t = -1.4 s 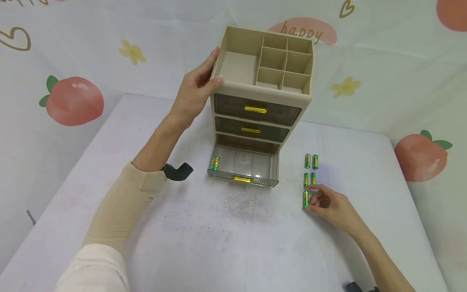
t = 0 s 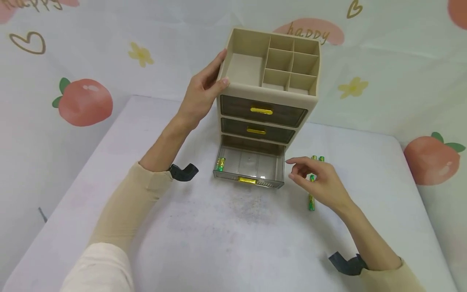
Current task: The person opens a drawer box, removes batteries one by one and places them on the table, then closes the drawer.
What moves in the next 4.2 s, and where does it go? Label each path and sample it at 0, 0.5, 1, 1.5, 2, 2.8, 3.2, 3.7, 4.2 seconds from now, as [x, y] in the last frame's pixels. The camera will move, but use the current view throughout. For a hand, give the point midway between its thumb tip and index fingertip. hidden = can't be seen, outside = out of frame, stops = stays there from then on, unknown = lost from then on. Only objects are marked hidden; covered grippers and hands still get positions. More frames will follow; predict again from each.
right hand: [286, 172] [261, 164] [240, 161] [229, 159] [225, 158] [220, 163] stops

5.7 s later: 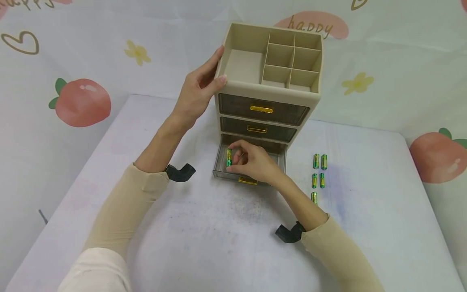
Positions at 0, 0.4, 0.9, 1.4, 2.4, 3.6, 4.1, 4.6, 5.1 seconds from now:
green and gold battery: [229, 157] [234, 161] [251, 163] [266, 167] [303, 171] [328, 191] [327, 200] stops
right hand: [225, 160] [231, 164] [248, 167] [264, 170] [302, 174] [326, 194] [327, 202] stops

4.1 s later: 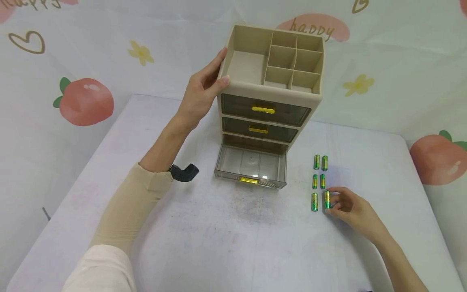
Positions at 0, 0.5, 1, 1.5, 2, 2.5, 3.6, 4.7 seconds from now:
right hand: [327, 203] [325, 205] [326, 204] [331, 195] [313, 198] [289, 200] [245, 197] [243, 184]

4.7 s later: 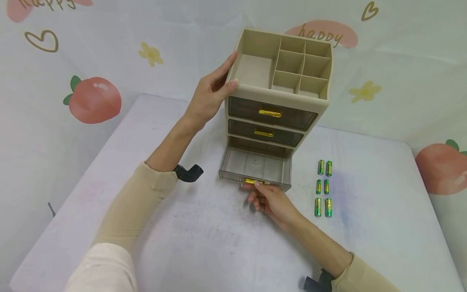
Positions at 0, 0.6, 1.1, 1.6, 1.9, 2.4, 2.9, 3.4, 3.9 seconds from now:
translucent drawer with gold handle: [256, 170] [259, 161] [258, 155] [259, 153] [260, 151] [260, 149] stops
right hand: [246, 186] [249, 175] [249, 166] [251, 162] [251, 160] [252, 156] [252, 152] stops

